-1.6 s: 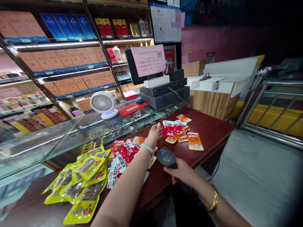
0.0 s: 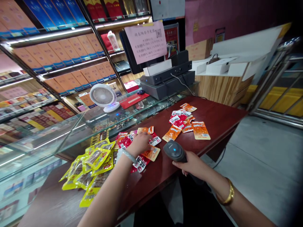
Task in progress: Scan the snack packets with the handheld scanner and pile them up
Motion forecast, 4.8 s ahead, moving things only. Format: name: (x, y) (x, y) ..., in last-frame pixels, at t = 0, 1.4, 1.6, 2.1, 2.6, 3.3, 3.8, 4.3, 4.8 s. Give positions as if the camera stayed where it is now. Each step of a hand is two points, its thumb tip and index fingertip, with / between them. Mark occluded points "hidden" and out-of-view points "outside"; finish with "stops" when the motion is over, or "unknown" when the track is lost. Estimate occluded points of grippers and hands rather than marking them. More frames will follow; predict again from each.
handheld barcode scanner: (178, 155) (180, 156) (180, 157) (178, 158) (167, 146) (178, 143) (176, 147) (177, 146) (174, 144)
orange snack packet: (146, 131) (148, 131) (149, 130) (147, 131) (157, 131) (178, 126) stops
left hand: (153, 147)/(153, 141) (145, 129)/(143, 128) (144, 131)/(141, 130) (143, 128)/(142, 128) (152, 128)/(151, 130) (158, 125)/(158, 123) (153, 138)/(149, 133) (154, 139)/(152, 129) (156, 136)/(158, 128)
right hand: (173, 163)/(175, 161) (175, 165)/(177, 162) (175, 165)/(177, 162) (173, 167)/(175, 163) (163, 156)/(165, 152) (172, 148)/(175, 148) (170, 154)/(174, 153) (172, 153)/(175, 152) (168, 150)/(171, 149)

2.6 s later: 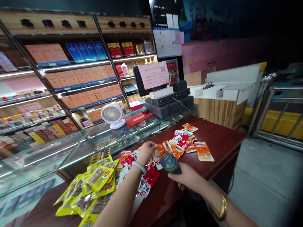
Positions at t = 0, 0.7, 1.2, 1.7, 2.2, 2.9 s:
handheld barcode scanner: (172, 166) (183, 163) (181, 167) (182, 167) (179, 164) (183, 166)
orange snack packet: (162, 149) (182, 145) stops
red and white snack packet: (157, 163) (157, 163) (157, 163) (161, 158) (164, 156) (190, 156)
left hand: (157, 146)/(156, 149) (163, 144)/(163, 142) (157, 157)/(154, 152) (159, 159)/(157, 148) (162, 154)/(163, 147) (150, 149)/(149, 145)
right hand: (169, 176)/(170, 173) (177, 168)/(180, 169) (176, 175)/(180, 175) (177, 174)/(180, 174) (174, 170)/(177, 169) (178, 172)/(182, 174)

